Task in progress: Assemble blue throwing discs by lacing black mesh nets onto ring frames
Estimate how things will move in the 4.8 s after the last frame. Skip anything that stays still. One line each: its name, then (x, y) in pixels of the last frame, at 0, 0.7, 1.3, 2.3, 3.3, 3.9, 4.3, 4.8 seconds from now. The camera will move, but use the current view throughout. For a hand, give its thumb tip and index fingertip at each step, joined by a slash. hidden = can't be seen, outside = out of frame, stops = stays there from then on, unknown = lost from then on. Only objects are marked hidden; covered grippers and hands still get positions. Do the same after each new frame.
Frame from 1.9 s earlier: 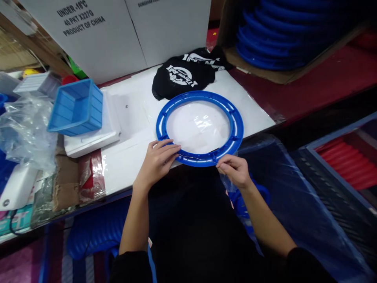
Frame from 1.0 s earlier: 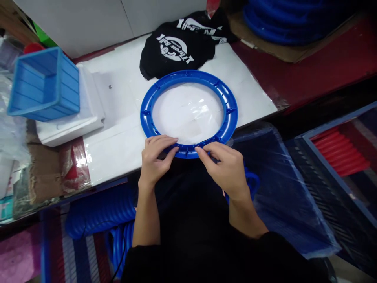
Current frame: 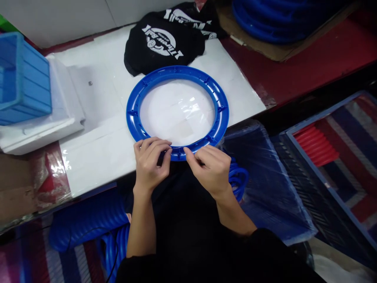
blue plastic ring frame: (177, 113) (180, 110) (180, 112) (182, 119) (162, 123) (157, 127) stops
left hand: (169, 150)/(171, 151) (170, 147)/(171, 151) (176, 150)/(178, 148) (182, 150)/(187, 150) (171, 158)/(179, 155) (169, 157)/(173, 157) (169, 157)/(174, 157) (167, 159)/(180, 157)
right hand: (187, 149)/(198, 170) (191, 147)/(198, 162) (194, 145)/(198, 158) (193, 154)/(197, 153) (183, 153)/(184, 161) (187, 151)/(189, 155) (186, 150)/(188, 155) (187, 153)/(185, 156)

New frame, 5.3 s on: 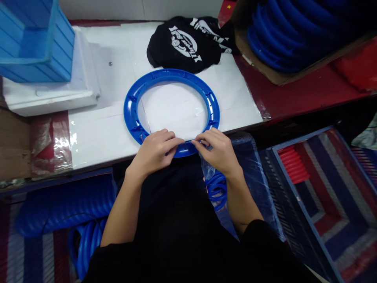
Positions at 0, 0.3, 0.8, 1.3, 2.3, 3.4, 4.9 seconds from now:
thin wire strand: (188, 141) (186, 142) (193, 141) (193, 141) (196, 140) (195, 144) (197, 139)
left hand: (176, 145)/(184, 143) (174, 147)/(188, 146) (174, 147)/(187, 145) (173, 149)/(186, 145) (187, 144)/(191, 144) (189, 146)/(198, 145) (189, 148)/(189, 151)
right hand: (194, 140)/(196, 145) (194, 142)/(191, 149) (199, 139)/(199, 144) (197, 139)/(203, 141) (201, 136)/(201, 141) (196, 144)/(199, 149) (205, 136)/(202, 141)

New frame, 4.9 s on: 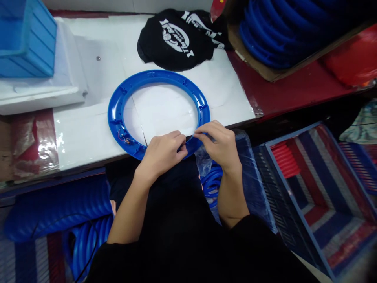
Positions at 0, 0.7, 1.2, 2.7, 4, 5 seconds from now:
blue plastic ring frame: (159, 116) (159, 113) (155, 117) (151, 117) stops

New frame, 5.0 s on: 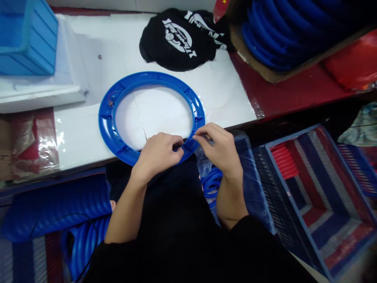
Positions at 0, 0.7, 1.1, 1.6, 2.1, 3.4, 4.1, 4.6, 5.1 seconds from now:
left hand: (180, 149)/(182, 152) (180, 149)/(181, 153) (186, 144)/(183, 147) (182, 148)/(178, 154) (179, 151)/(174, 156) stops
right hand: (196, 136)/(195, 139) (195, 137)/(190, 140) (195, 138)/(192, 142) (191, 143)/(191, 146) (191, 139)/(192, 141) (193, 138)/(196, 140) (192, 138)/(193, 141) (191, 137)/(193, 143) (192, 137)/(190, 138)

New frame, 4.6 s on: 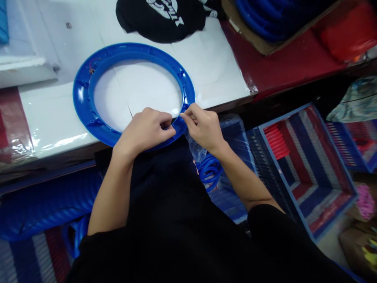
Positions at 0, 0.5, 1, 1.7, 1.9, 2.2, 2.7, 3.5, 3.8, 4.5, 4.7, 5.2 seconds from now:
left hand: (170, 130)/(165, 135) (169, 129)/(165, 134) (169, 127)/(164, 134) (169, 127)/(164, 133) (169, 127)/(165, 132) (169, 127)/(164, 133) (170, 126)/(165, 133) (168, 127)/(178, 126) (167, 130)/(178, 127) (171, 129)/(170, 133) (168, 132)/(169, 135) (171, 132)/(173, 131)

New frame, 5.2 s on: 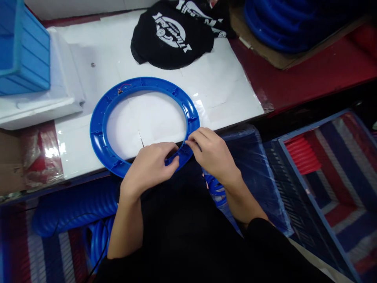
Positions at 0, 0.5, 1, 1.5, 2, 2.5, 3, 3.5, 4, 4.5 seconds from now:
blue plastic ring frame: (145, 128) (144, 127) (144, 127) (138, 133) (140, 129) stops
thin wire strand: (181, 145) (187, 141) (185, 141) (181, 143) (179, 145) (174, 149) stops
left hand: (178, 157)/(181, 155) (178, 154)/(181, 156) (182, 154)/(183, 150) (175, 154)/(175, 158) (173, 156)/(174, 158) (165, 156)/(172, 157) stops
right hand: (189, 140)/(189, 146) (195, 140)/(189, 144) (191, 140)/(185, 140) (187, 142)/(184, 145) (186, 139)/(181, 142) (179, 154)/(174, 152) (177, 146)/(179, 150) (179, 146)/(179, 150) (184, 147)/(178, 153) (178, 145)/(182, 149)

